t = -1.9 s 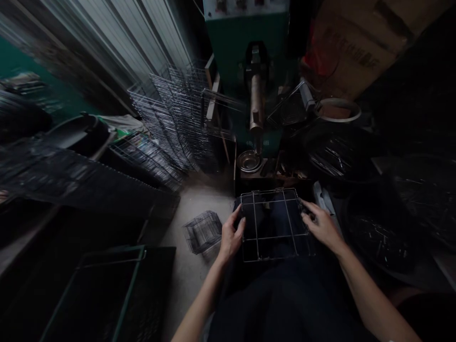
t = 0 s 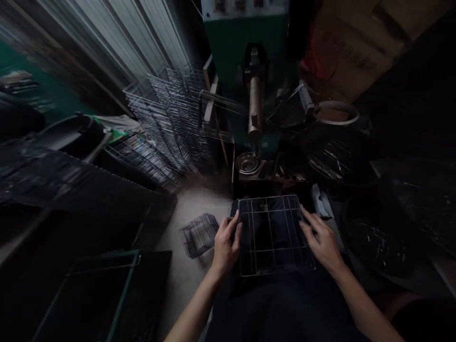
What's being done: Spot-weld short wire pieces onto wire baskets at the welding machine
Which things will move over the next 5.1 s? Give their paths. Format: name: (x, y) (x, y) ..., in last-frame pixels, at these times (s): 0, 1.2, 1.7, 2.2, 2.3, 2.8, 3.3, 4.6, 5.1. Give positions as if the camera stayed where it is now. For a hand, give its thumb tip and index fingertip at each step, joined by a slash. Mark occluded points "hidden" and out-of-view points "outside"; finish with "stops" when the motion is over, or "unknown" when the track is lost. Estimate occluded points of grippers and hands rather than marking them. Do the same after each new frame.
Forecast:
rectangular wire frame: hidden hidden hidden (386, 163) (411, 141) (276, 237) (274, 234) hidden hidden
right hand: (303, 223)/(300, 205) (333, 168)/(335, 166) (334, 173)/(339, 171) (385, 154)/(381, 155) (429, 153)/(421, 156) (321, 245)/(317, 238) (314, 254)/(310, 250) (305, 233)/(300, 218) unknown

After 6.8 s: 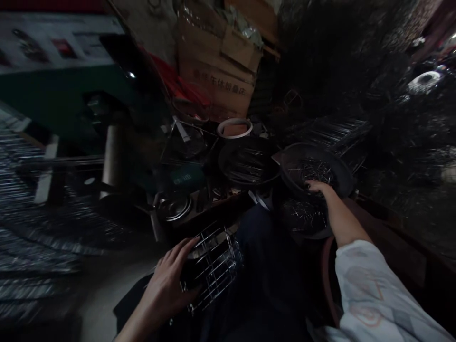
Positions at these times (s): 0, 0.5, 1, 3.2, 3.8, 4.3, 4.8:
wire basket: (210, 266) (211, 261) (208, 266) (153, 258) (158, 253) (148, 250) (144, 248)
bunch of short wire pieces: hidden hidden (320, 173) hidden (188, 230) (175, 242) (173, 240)
left hand: (196, 275)/(197, 237) (198, 268)/(199, 232) (196, 270)/(195, 236) (168, 265)/(150, 235) (165, 262)/(154, 233) (158, 259)/(148, 231) (153, 263)/(146, 231)
right hand: (301, 182)/(303, 183) (308, 177)/(310, 176) (308, 173)/(308, 177) unknown

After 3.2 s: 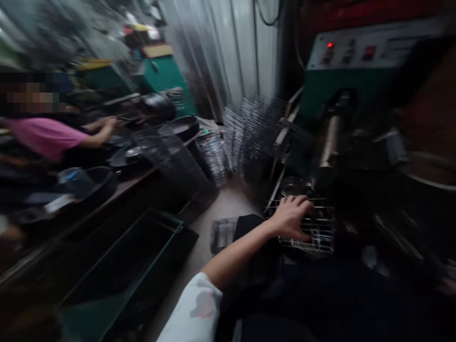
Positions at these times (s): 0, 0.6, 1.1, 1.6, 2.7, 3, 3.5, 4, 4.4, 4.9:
wire basket: (305, 224) (299, 220) (297, 213) (296, 209) (296, 204) (298, 198) (298, 194) (298, 191) (294, 190) (303, 210)
bunch of short wire pieces: hidden (349, 238) (326, 232) (325, 229) (325, 219) (326, 206) (328, 198) (328, 195) (342, 216) (327, 229)
left hand: (310, 240)/(314, 209) (298, 231)/(305, 206) (298, 225)/(306, 202) (293, 223)/(304, 201) (292, 211)/(303, 191) (298, 201)/(305, 182) (297, 195)/(307, 177) (298, 191)/(308, 172) (274, 199)/(270, 175) (281, 223)/(277, 192)

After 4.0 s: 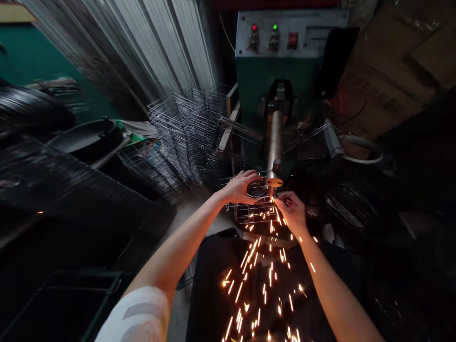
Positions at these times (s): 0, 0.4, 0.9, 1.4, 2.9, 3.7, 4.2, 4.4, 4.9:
wire basket: (255, 202) (253, 199) (264, 223) (294, 229) (297, 227) (293, 221) (291, 220) (291, 221) (291, 213)
bunch of short wire pieces: (285, 200) (301, 222) (286, 262) (296, 250) hidden hidden hidden hidden hidden
left hand: (255, 202)/(263, 178) (233, 217)/(226, 185) (243, 246)/(234, 208) (273, 246)/(268, 206) (275, 245)/(267, 204) (275, 231)/(265, 196) (272, 234)/(263, 198) (273, 235)/(262, 198) (273, 227)/(263, 191)
right hand: (278, 199)/(281, 201) (292, 226)/(298, 224) (268, 265)/(263, 263) (293, 253)/(285, 251) (288, 245)/(271, 235) (280, 226)/(269, 223) (280, 231)/(268, 226) (280, 233)/(268, 228) (277, 220)/(267, 217)

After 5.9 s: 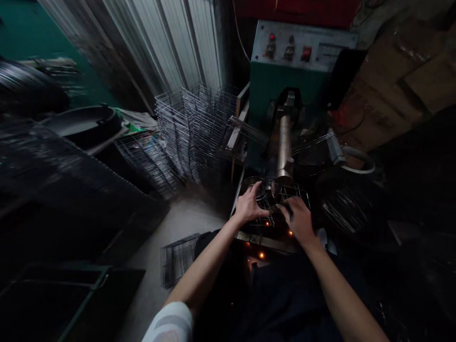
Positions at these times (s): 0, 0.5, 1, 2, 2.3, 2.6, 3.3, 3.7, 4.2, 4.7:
wire basket: (281, 204) (281, 200) (278, 204) (278, 237) (286, 232) (289, 231) (294, 221) (293, 220) (286, 211) (283, 211)
bunch of short wire pieces: (287, 210) (286, 202) (309, 212) (312, 250) (313, 266) hidden hidden hidden hidden (287, 216)
left hand: (270, 214)/(261, 182) (270, 208)/(263, 176) (262, 219)/(246, 197) (266, 248)/(261, 220) (275, 243)/(267, 216) (276, 242)/(271, 215) (279, 230)/(272, 207) (280, 227)/(271, 205) (277, 215)/(269, 194) (275, 215)/(269, 194)
right hand: (281, 205)/(281, 208) (280, 199)/(278, 201) (305, 216)/(305, 213) (275, 247)/(270, 246) (292, 251)/(283, 247) (284, 241)/(274, 231) (285, 229)/(273, 221) (284, 225)/(273, 218) (279, 211)/(273, 208) (280, 210)/(280, 212)

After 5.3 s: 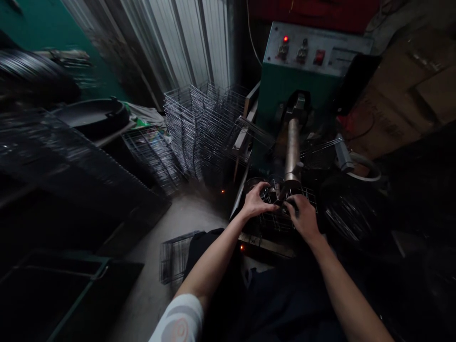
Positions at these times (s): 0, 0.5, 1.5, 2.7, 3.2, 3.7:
wire basket: (284, 208) (276, 203) (275, 237) (301, 227) (300, 226) (288, 215)
left hand: (278, 207)/(271, 187) (273, 211)/(267, 183) (250, 250)/(247, 209) (280, 233)/(274, 198) (281, 229)/(273, 197) (277, 216)/(270, 187)
right hand: (288, 202)/(287, 203) (289, 205)/(289, 206) (284, 262)/(273, 261) (288, 233)/(277, 227) (288, 228)/(277, 223) (286, 210)/(286, 205)

